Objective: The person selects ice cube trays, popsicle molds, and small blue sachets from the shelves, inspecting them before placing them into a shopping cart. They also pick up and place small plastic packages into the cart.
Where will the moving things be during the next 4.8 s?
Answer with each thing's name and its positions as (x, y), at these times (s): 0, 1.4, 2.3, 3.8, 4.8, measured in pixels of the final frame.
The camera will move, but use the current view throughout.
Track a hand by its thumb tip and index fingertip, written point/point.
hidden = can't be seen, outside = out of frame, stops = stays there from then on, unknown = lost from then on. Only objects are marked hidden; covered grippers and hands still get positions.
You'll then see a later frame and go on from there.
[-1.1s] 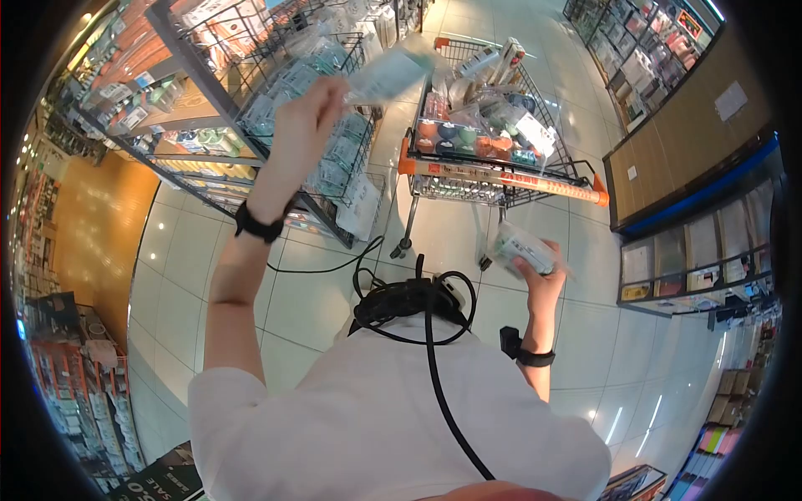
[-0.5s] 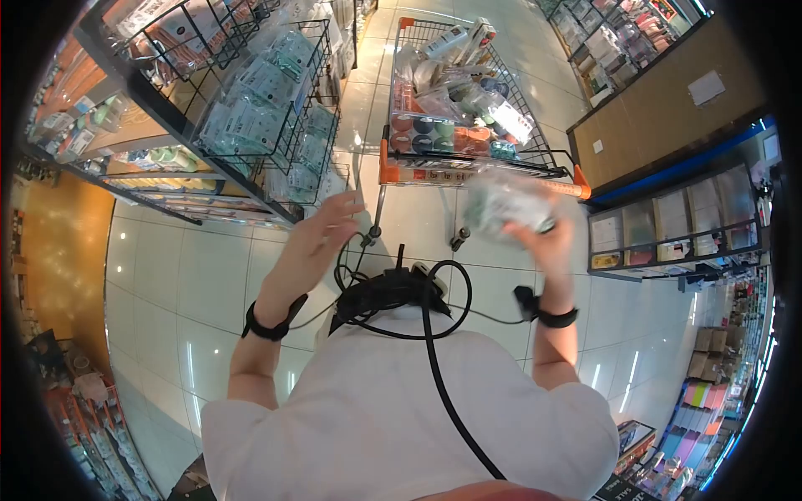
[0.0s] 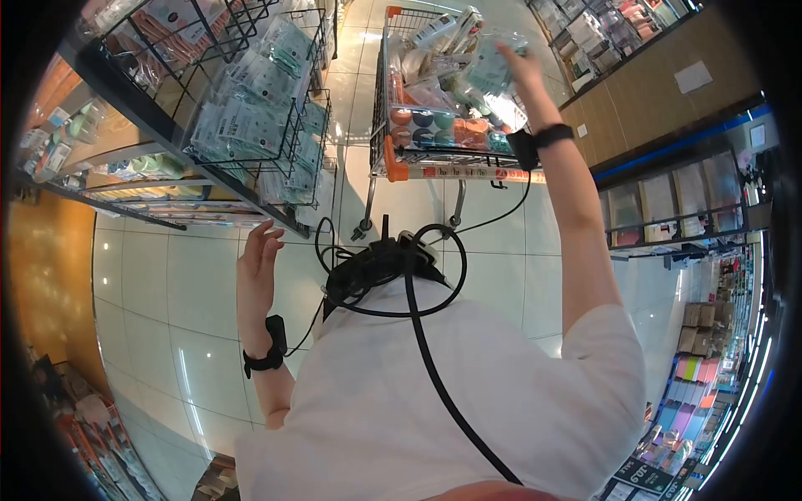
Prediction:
pale green plastic packet with white label: (491, 60) hidden (506, 102) (477, 156) (429, 97)
pale green plastic packet with white label: (491, 66) hidden (505, 106) (481, 165) (432, 100)
left hand: (271, 237)/(272, 222) (294, 177)/(288, 180) (304, 189)/(290, 189) (424, 182)/(422, 168) (350, 268)/(340, 261)
right hand: (499, 46)/(505, 45) (515, 135)/(506, 128) (513, 116)/(513, 103) (498, 173)/(497, 145) (439, 117)/(439, 98)

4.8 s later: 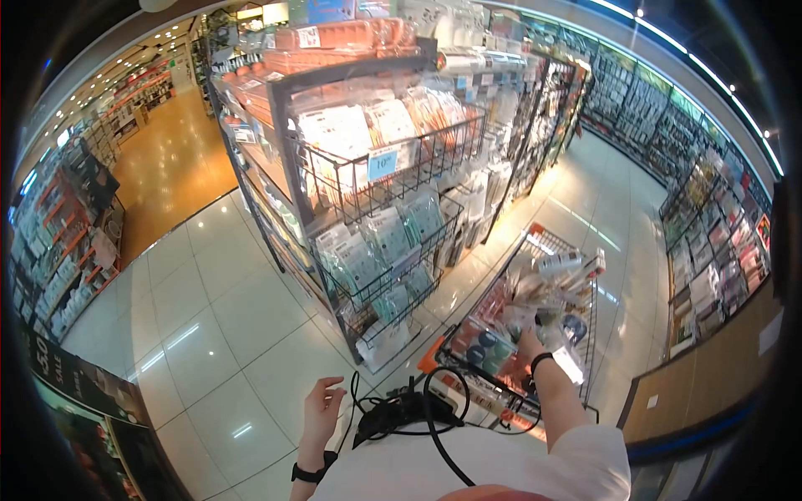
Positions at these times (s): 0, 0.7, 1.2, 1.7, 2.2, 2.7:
left hand: (340, 390)/(339, 381) (348, 359)/(347, 348) (212, 329)/(214, 324) (193, 322)/(199, 315) (190, 281)/(196, 276) (185, 225)/(190, 217)
right hand: (513, 343)/(523, 327) (509, 397)/(517, 378) (279, 410)/(273, 368) (178, 246)/(178, 232) (271, 338)/(270, 333) (225, 184)/(225, 175)

